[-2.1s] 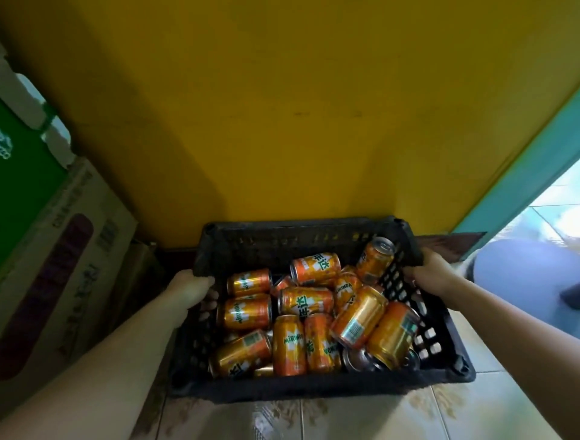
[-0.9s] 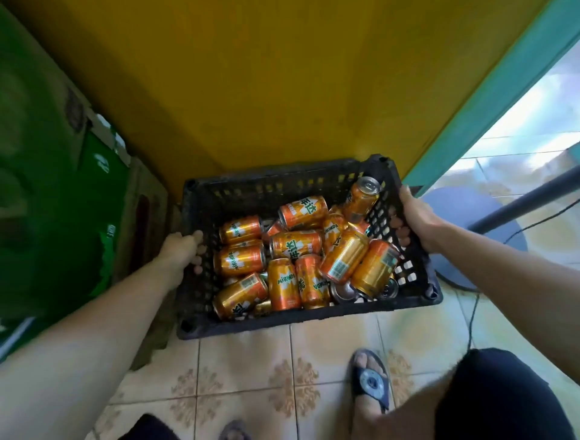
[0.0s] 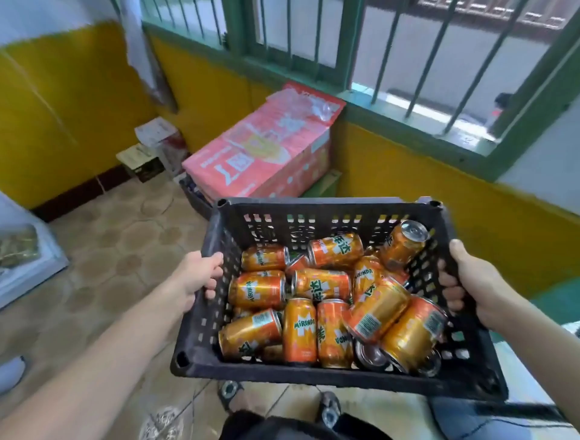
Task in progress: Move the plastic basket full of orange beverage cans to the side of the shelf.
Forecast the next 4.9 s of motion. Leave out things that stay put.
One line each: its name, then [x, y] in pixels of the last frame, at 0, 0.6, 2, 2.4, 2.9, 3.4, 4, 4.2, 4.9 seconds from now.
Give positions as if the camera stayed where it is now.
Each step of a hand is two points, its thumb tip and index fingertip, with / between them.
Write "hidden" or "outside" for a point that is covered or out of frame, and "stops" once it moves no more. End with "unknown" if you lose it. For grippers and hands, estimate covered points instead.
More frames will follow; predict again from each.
black plastic basket: [333, 295] [13, 358] outside hidden hidden hidden hidden hidden hidden
left hand: [222, 254]/[219, 262] outside unknown
right hand: [451, 239]/[444, 266] [112, 226]/[120, 251] outside unknown

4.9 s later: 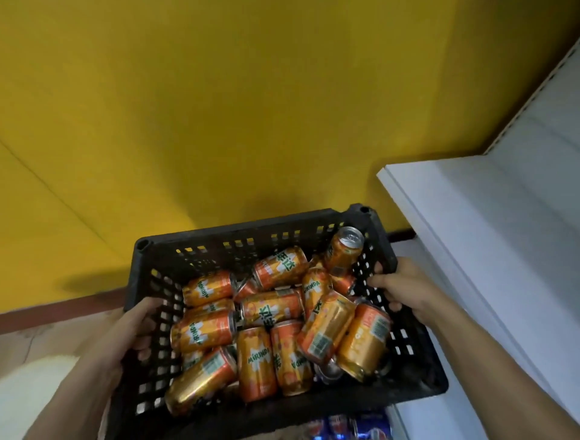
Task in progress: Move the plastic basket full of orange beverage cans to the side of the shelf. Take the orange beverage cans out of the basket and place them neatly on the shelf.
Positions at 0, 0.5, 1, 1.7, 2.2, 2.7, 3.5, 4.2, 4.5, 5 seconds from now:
black plastic basket: [272, 328] [278, 321] [282, 307] [286, 301] [289, 301] [286, 296] [273, 294] stops
orange Mirinda can: [364, 341] [364, 341] [364, 341] [364, 341] [364, 341] [364, 341] [364, 341] [364, 341] [331, 297] [332, 292]
orange Mirinda can: [325, 326] [325, 326] [325, 326] [325, 326] [325, 326] [325, 326] [325, 326] [325, 326] [318, 290] [320, 283]
left hand: [163, 299]/[148, 313] [210, 307]/[211, 317] [222, 297]/[223, 305] [229, 284]/[231, 293] [229, 281]/[233, 292] [233, 290]/[234, 295] [316, 315]/[318, 295] [323, 320]/[322, 311] [317, 304]/[315, 292] [326, 300]/[320, 284]
right hand: [370, 283]/[379, 274] [338, 299]/[342, 299] [332, 284]/[335, 283] [338, 266]/[340, 273] [337, 260]/[340, 267] [333, 276]/[346, 260] [358, 322]/[375, 298] [339, 307]/[351, 284] [332, 290]/[338, 282] [323, 298]/[343, 279]

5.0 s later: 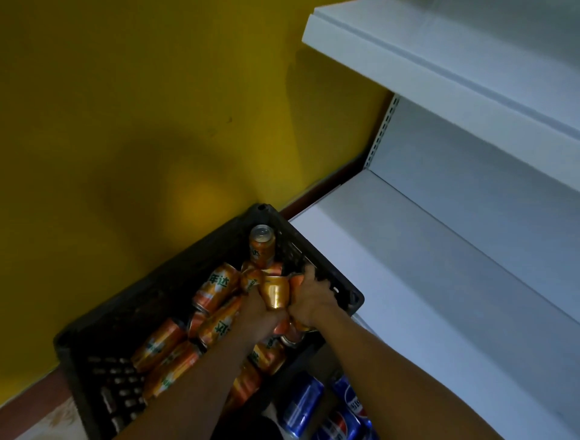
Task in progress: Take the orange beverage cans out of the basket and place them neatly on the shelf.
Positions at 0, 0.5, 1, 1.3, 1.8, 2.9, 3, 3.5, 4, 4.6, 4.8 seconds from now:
orange Mirinda can: [300, 298] [306, 254] outside outside outside outside outside outside outside outside outside
orange Mirinda can: [275, 299] [264, 261] [454, 123] outside outside [571, 17] [570, 17] [571, 17] [557, 16] [527, 16] [522, 15]
left hand: [295, 313]/[275, 289] [284, 283]/[257, 240] outside/[518, 25] outside outside outside outside outside outside outside outside
right hand: [289, 310]/[306, 265] [298, 272]/[321, 225] outside unknown

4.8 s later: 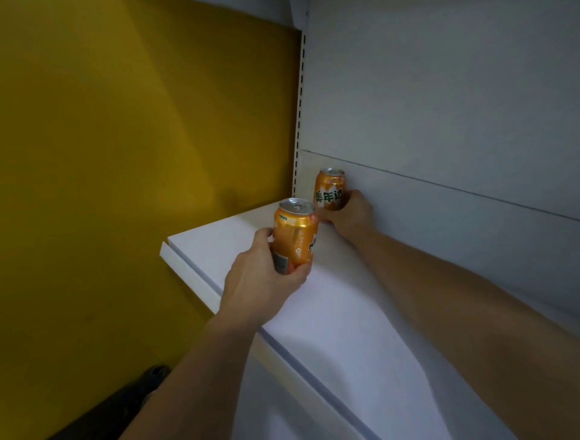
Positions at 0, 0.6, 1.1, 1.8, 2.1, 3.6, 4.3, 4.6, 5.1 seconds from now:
orange Mirinda can: [295, 236] [295, 238] [297, 233] [303, 231] [309, 232] [351, 200] stops
left hand: [311, 263]/[275, 226] [311, 273]/[267, 231] [309, 272]/[275, 240] [311, 267]/[273, 240] [305, 273]/[278, 249] [299, 268]/[274, 241] [82, 315]/[86, 305] [52, 438]/[53, 421] outside
right hand: [314, 214]/[337, 198] [339, 200]/[347, 204] [299, 252]/[296, 222] [286, 261]/[307, 207] [292, 262]/[315, 206] [330, 216]/[367, 200] [124, 295]/[131, 264] outside/[83, 404] outside

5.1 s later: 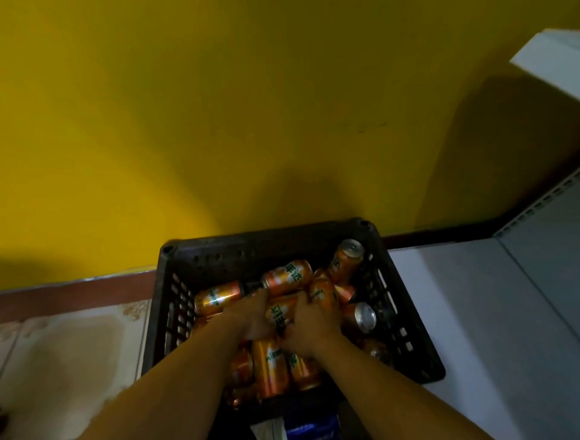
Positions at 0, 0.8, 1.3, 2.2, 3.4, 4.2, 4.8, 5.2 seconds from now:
orange Mirinda can: [304, 363] [331, 238] hidden hidden hidden hidden hidden hidden
orange Mirinda can: [275, 313] [279, 227] hidden outside outside outside outside outside
left hand: [279, 329]/[268, 292] [288, 221]/[269, 218] outside outside outside outside outside outside
right hand: [281, 338]/[301, 289] [310, 254]/[316, 226] outside unknown

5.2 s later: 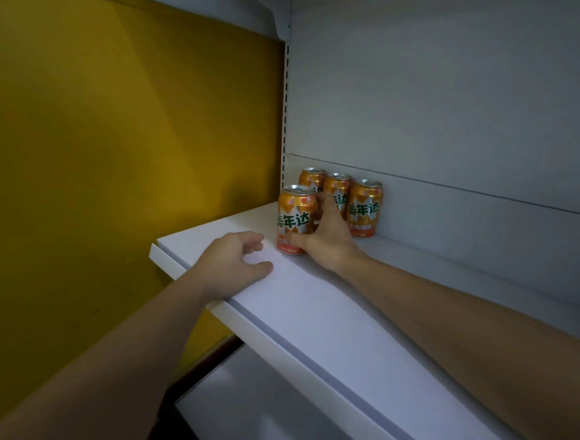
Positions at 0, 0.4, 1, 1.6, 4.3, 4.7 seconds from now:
orange Mirinda can: [296, 220] [353, 223] [396, 219] [397, 223] hidden hidden
orange Mirinda can: hidden hidden hidden hidden outside [71, 422]
left hand: [273, 263]/[262, 238] [291, 269]/[274, 246] [292, 268]/[279, 247] [249, 278]/[250, 263] outside outside
right hand: [282, 234]/[309, 194] [335, 235]/[365, 199] [382, 231]/[416, 197] [294, 255]/[315, 218] outside outside/[81, 377]

